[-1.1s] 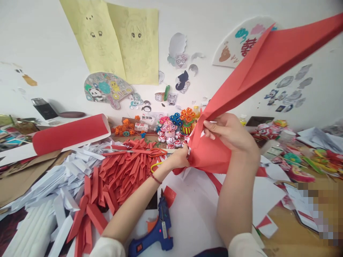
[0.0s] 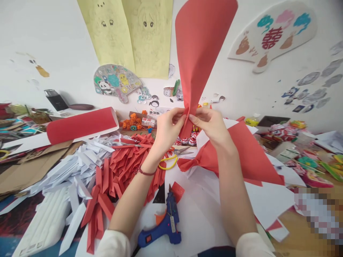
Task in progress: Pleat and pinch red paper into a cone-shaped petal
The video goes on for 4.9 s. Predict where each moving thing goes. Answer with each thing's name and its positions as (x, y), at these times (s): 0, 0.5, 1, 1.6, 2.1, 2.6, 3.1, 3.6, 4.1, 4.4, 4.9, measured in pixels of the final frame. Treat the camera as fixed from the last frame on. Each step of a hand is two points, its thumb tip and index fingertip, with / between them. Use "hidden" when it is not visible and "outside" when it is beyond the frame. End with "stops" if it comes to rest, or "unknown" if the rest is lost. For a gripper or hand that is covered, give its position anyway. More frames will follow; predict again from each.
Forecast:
red pleated paper petal: (199, 50) (206, 46) (206, 58) (190, 68) (205, 66) (227, 66) (238, 44) (209, 54) (177, 61) (176, 68) (161, 67)
left hand: (187, 116)/(191, 112) (191, 113)/(188, 114) (189, 113)/(187, 111) (182, 115)/(186, 117) (185, 119)/(187, 119) (194, 117)/(197, 114) (194, 118)/(192, 120) (197, 112)/(189, 108) (186, 108)/(179, 107) (176, 109)/(170, 104) (149, 94)/(135, 87)
right hand: (189, 115)/(188, 115) (191, 114)/(186, 112) (190, 112)/(187, 112) (185, 113)/(190, 123) (188, 116)/(192, 126) (196, 108)/(194, 119) (191, 116)/(189, 114) (186, 127)/(187, 128) (183, 126)/(181, 127) (180, 128)/(174, 126) (183, 127)/(184, 127)

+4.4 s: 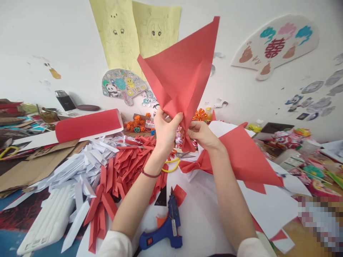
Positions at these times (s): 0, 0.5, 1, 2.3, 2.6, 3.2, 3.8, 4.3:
red pleated paper petal: (183, 75) (170, 74) (188, 52) (195, 62) (198, 60) (179, 55) (184, 61) (181, 62)
left hand: (182, 113)/(176, 108) (157, 98)/(144, 92) (191, 113)/(186, 112) (190, 116)/(190, 117) (193, 116)/(190, 115) (191, 119)/(188, 120) (192, 123)/(183, 126) (190, 121)/(185, 124)
right hand: (184, 131)/(179, 129) (188, 130)/(189, 130) (184, 120)/(187, 121) (189, 118)/(189, 119) (190, 116)/(190, 117) (191, 119)/(191, 121) (190, 121)/(189, 125) (193, 121)/(191, 125)

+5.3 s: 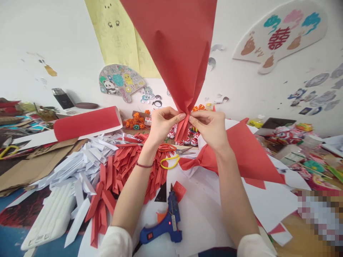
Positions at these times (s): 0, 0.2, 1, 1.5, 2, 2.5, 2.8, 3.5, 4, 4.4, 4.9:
red pleated paper petal: (180, 46) (184, 46) (196, 51) (226, 38) (195, 57) (156, 73) (183, 57) (180, 77) (168, 37) (169, 51) (170, 63)
left hand: (190, 116)/(182, 119) (190, 116)/(183, 120) (189, 114)/(182, 119) (191, 116)/(189, 120) (190, 108)/(185, 111) (141, 90)/(137, 91) (172, 109)/(168, 98) (176, 99)/(166, 94) (179, 102)/(177, 103) (177, 105)/(176, 105) (181, 120)/(178, 115)
right hand: (187, 118)/(187, 118) (188, 117)/(187, 119) (183, 117)/(184, 121) (190, 117)/(187, 115) (187, 126)/(184, 124) (189, 130)/(188, 131) (191, 129)/(190, 132) (189, 118)/(190, 121) (185, 119)/(186, 124) (182, 120)/(184, 125) (183, 123)/(186, 128)

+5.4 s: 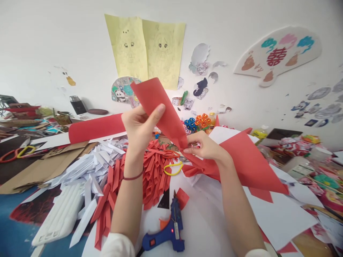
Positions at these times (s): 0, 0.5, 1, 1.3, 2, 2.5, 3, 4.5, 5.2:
red pleated paper petal: (163, 114) (183, 84) (183, 76) (171, 78) (199, 86) (228, 80) (201, 79) (218, 123) (215, 116)
left hand: (162, 106)/(161, 115) (197, 136)/(189, 127) (193, 128)/(191, 126) (187, 122)/(185, 124) (146, 95)/(157, 98) (202, 119)/(196, 120) (181, 108)/(182, 120) (183, 123)/(183, 129) (167, 117)/(174, 117)

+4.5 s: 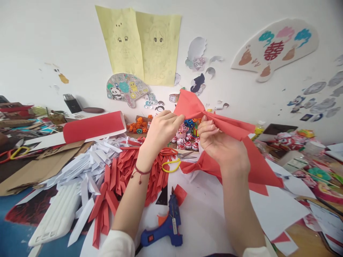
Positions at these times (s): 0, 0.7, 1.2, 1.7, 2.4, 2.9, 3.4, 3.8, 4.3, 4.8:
red pleated paper petal: (214, 119) (211, 112) (197, 82) (225, 76) (212, 77) (224, 77) (227, 82) (206, 77) (275, 38) (313, 54)
left hand: (179, 119)/(180, 126) (163, 114)/(170, 114) (166, 109)/(168, 110) (196, 122)/(192, 110) (195, 120)/(202, 117) (194, 122)/(201, 119) (201, 122)/(202, 113) (189, 113)/(181, 103) (184, 113)/(185, 120) (233, 142)/(228, 139)
right hand: (207, 122)/(210, 115) (216, 119)/(219, 113) (198, 129)/(197, 132) (187, 125)/(189, 125) (184, 126)/(183, 129) (189, 128)/(190, 133) (184, 132)/(187, 132) (184, 137)/(184, 136) (211, 119)/(214, 117) (229, 125)/(230, 129)

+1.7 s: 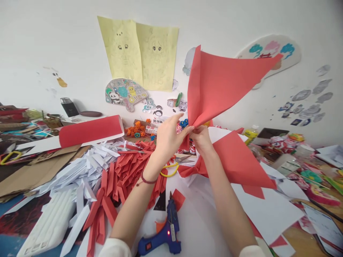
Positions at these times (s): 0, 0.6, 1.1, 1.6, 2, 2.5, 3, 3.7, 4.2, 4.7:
red pleated paper petal: (219, 84) (208, 85) (218, 85) (220, 91) (202, 85) (260, 55) (291, 70) (240, 81) (244, 77) (278, 54)
left hand: (194, 127)/(189, 115) (192, 125)/(198, 123) (191, 127)/(198, 124) (198, 127)/(198, 118) (186, 118)/(179, 109) (182, 118)/(183, 124) (227, 146)/(223, 143) (221, 155)/(209, 151) (209, 142)/(205, 141) (196, 136)/(200, 132)
right hand: (185, 130)/(187, 129) (182, 130)/(181, 133) (186, 132)/(187, 137) (182, 136)/(185, 137) (182, 142)/(182, 141) (207, 124)/(210, 122) (223, 130)/(225, 133) (215, 134)/(219, 135) (214, 123)/(214, 130) (220, 120)/(221, 131)

